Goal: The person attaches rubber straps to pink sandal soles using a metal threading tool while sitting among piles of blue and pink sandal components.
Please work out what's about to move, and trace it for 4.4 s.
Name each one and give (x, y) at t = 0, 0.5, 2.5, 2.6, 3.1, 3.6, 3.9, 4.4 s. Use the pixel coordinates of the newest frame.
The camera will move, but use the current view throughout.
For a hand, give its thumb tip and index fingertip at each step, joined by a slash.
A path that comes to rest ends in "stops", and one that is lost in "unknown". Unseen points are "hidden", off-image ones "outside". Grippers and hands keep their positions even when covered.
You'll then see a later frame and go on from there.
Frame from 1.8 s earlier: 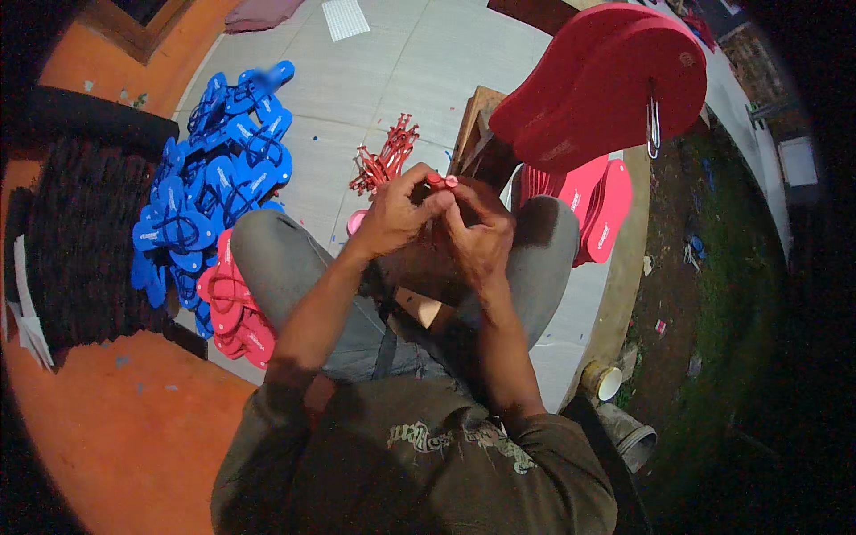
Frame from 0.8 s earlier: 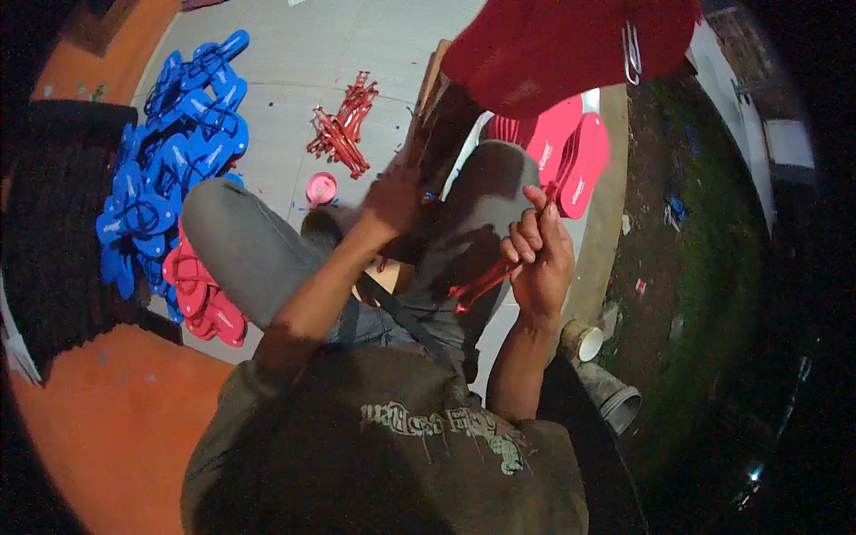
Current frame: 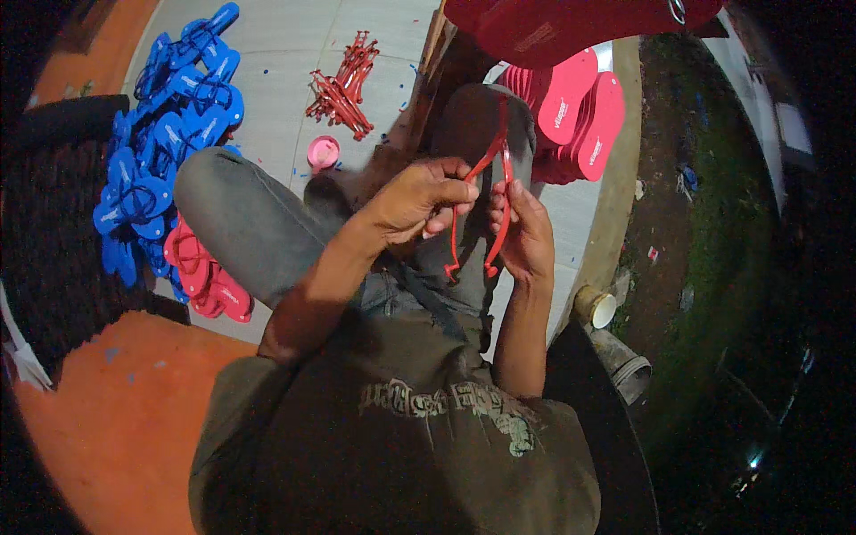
pink sandal sole: (575, 27) (575, 27) (575, 27) (575, 27) (575, 27) (575, 27) (575, 27) (566, 6)
red rubber strap: (500, 167) (487, 161) (514, 155) (649, 131) (630, 62) (651, 68) (676, 63) (661, 44)
left hand: (474, 187)/(470, 191) (478, 179)/(454, 189) (466, 197)/(454, 171) (451, 169)/(433, 135) (445, 174)/(428, 145) (442, 173)/(424, 144) (444, 175)/(430, 146) outside
right hand: (523, 184)/(495, 186) (493, 177)/(481, 181) (555, 133)/(546, 114) (667, 130)/(658, 110) (666, 55)/(645, 51) (648, 40)/(632, 51) (689, 34)/(689, 18) outside

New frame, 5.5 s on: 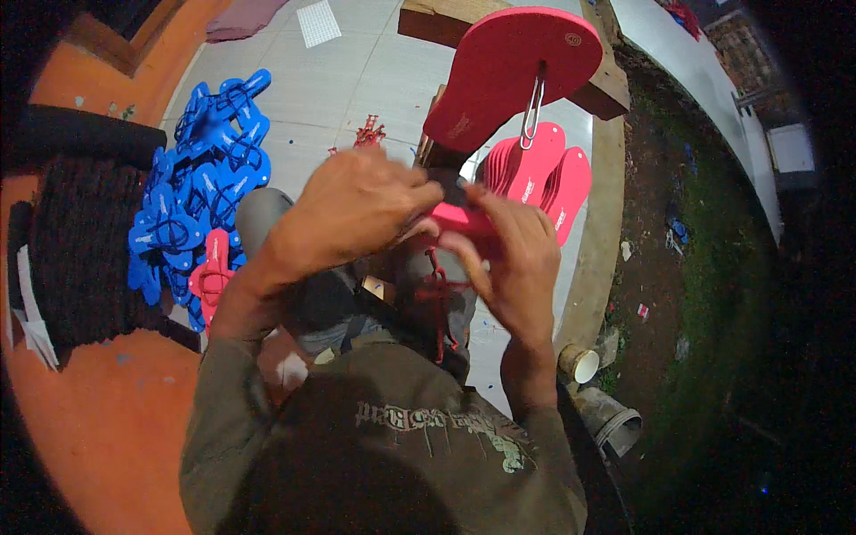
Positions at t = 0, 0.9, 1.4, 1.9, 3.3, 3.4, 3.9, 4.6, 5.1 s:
pink sandal sole: (461, 221) (496, 214) (521, 98) (521, 98) (531, 76) (529, 77) (506, 117) (526, 234) (568, 236)
red rubber strap: (448, 284) (451, 228) (453, 191) (446, 219) (542, 157) (535, 156) (526, 220) (438, 221) (511, 194)
left hand: (421, 226)/(420, 181) (492, 197)/(506, 176) (476, 95)/(414, 58) (426, 216)/(426, 210) (539, 69)/(539, 30) (547, 66)/(540, 29) (547, 78)/(536, 62) (471, 218)/(506, 191) (522, 150)/(520, 120)
right hand: (487, 218)/(509, 186) (542, 208)/(542, 184) (518, 161)/(533, 159) (456, 255)/(457, 238) (548, 172)/(510, 163) (543, 168)/(509, 168) (579, 127)/(565, 122) (525, 225)/(535, 212) (598, 177)/(595, 158)

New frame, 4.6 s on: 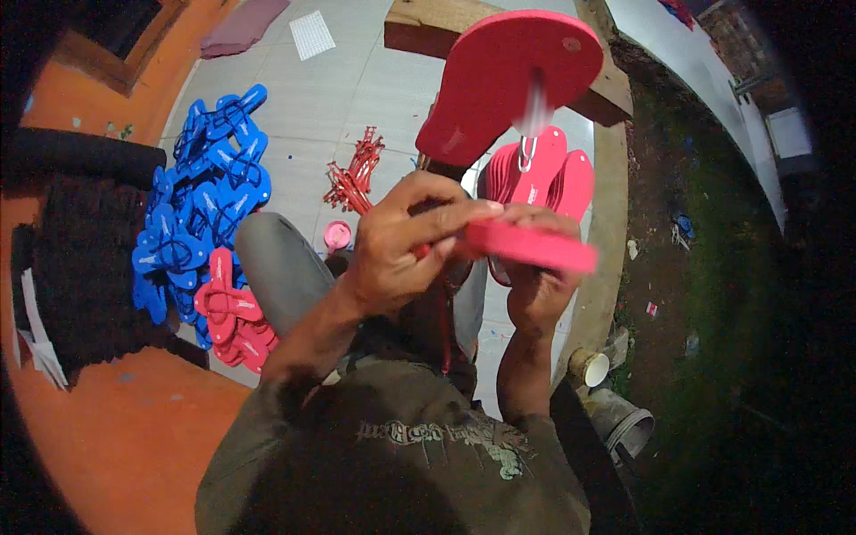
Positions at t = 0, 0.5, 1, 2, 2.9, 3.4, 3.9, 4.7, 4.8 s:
pink sandal sole: (522, 246) (567, 228) (546, 117) (548, 125) (544, 206) (557, 219) (499, 247) (462, 232) (443, 224)
red rubber strap: (421, 250) (494, 218) (435, 148) (487, 111) (498, 205) (500, 252) (460, 285) (445, 287) (428, 274)
left hand: (458, 241)/(492, 212) (505, 166)/(501, 134) (408, 124)/(414, 112) (502, 103)/(497, 105) (494, 170)/(503, 140) (509, 183)/(527, 153) (480, 239)/(476, 202) (391, 254)/(393, 235) (368, 241)/(365, 226)
right hand: (514, 245)/(524, 230) (589, 189)/(586, 167) (555, 108)/(576, 90) (554, 142)/(570, 110) (529, 203)/(550, 180) (559, 220)/(555, 195) (515, 276)/(519, 244) (531, 217)/(511, 190) (508, 220)/(497, 197)

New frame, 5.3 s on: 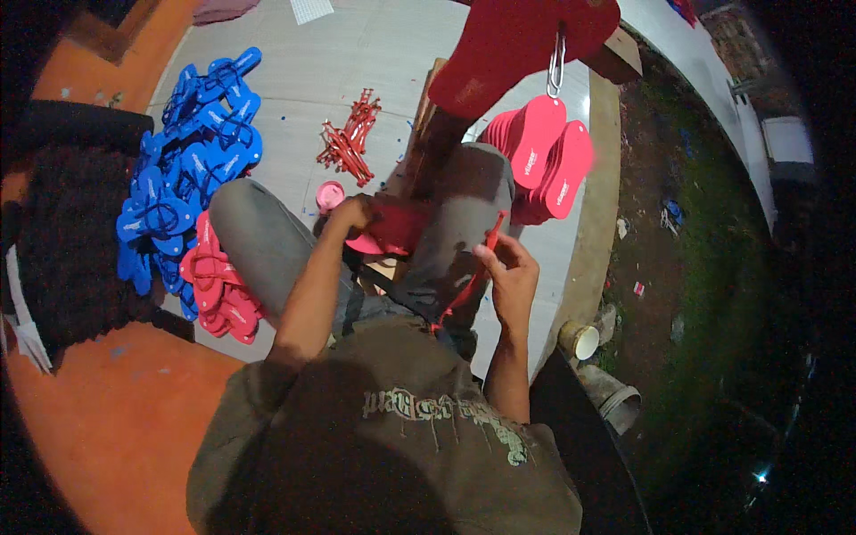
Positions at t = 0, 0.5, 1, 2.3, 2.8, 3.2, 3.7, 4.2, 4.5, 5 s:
pink sandal sole: (391, 227) (381, 210) stops
pink sandal sole: (519, 47) (519, 47) (526, 38) (476, 135) (509, 84) (529, 105) (549, 113) outside (538, 8) (538, 8)
red rubber strap: (475, 274) (463, 177) (583, 92) (544, 205) (496, 132) hidden hidden hidden (479, 78) (489, 82)
left hand: (377, 210)/(367, 203) (463, 175)/(460, 163) (529, 108)/(528, 100) (426, 136)/(414, 121) (524, 85)/(506, 39) (543, 79)/(563, 51) (564, 51)/(558, 21) (564, 7)/outside (461, 66)/(441, 64) (446, 126)/(450, 124)
right hand: (475, 244)/(486, 231) (453, 207)/(470, 198) (583, 1)/(584, 5) (554, 135)/(561, 119) (517, 115)/(536, 88) (588, 100)/(587, 73) (593, 74)/(587, 58) (596, 23)/(594, 27) (485, 116)/(491, 111) (507, 173)/(503, 163)

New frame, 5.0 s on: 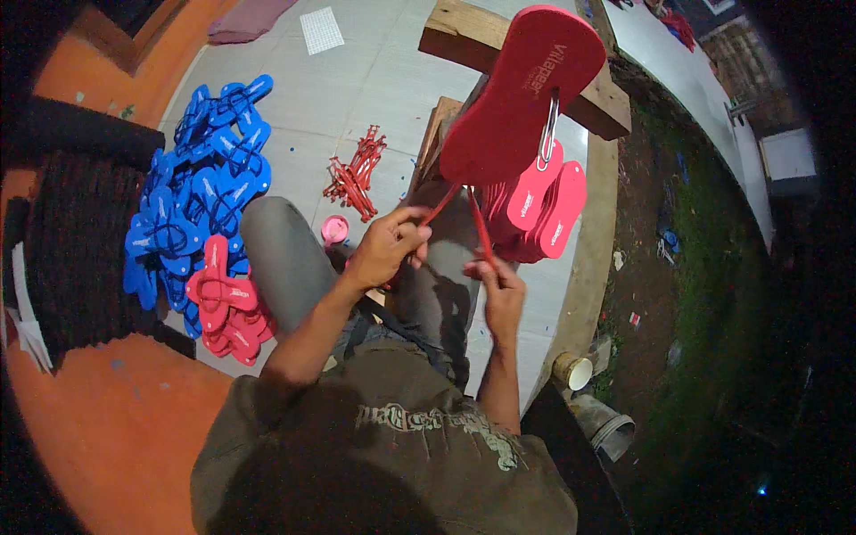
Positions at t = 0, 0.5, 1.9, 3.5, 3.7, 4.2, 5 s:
pink sandal sole: (522, 99) (522, 99) (502, 101) (517, 83) (522, 82) (520, 79) (508, 278)
red rubber strap: (461, 194) (459, 173) (489, 179) (493, 166) (494, 159) (480, 166) hidden
left hand: (422, 233)/(428, 225) (396, 110)/(399, 116) (591, 39)/(553, 27) (589, 56)/(547, 37) (592, 61)/(550, 39) (586, 49)/(549, 43) (570, 113)/(550, 80)
right hand: (479, 267)/(478, 254) (573, 227)/(563, 221) (542, 152)/(531, 182) (565, 192)/(528, 177) (558, 175)/(516, 170) (544, 151)/(522, 173) (579, 115)/(586, 89)

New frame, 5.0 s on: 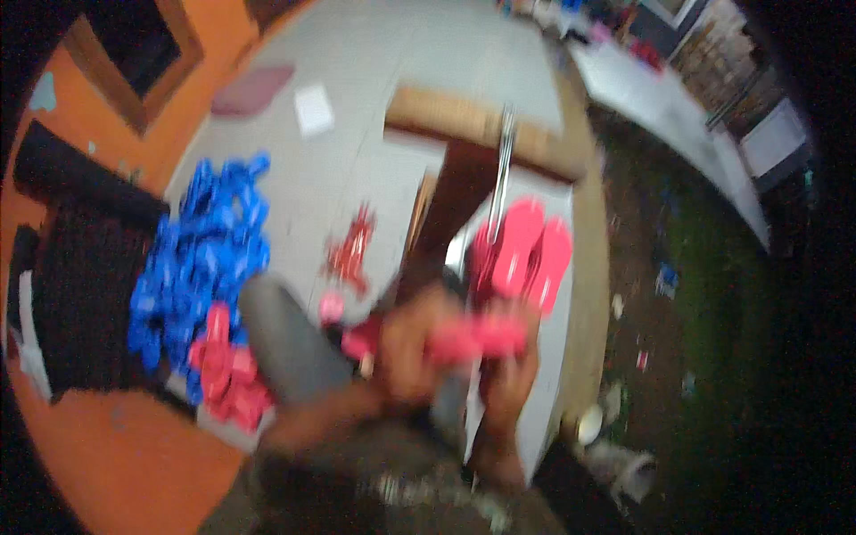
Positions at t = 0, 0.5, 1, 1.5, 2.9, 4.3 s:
pink sandal sole: (361, 338) (361, 338) (361, 338) (361, 338) hidden (389, 321)
pink sandal sole: (475, 338) (482, 271) (504, 259) (490, 166) (502, 351) (291, 294)
red rubber strap: hidden hidden (410, 263) (399, 218) hidden (275, 302)
left hand: (480, 176)/(465, 149) (446, 285)/(455, 252) (454, 235)/(455, 219) (384, 193)/(387, 188) (462, 206)/(456, 175) (196, 273)/(211, 265)
right hand: (495, 175)/(500, 148) (505, 289)/(504, 253) (497, 257)/(509, 235) (490, 152)/(512, 125) (491, 267)/(504, 236) (422, 285)/(429, 270)

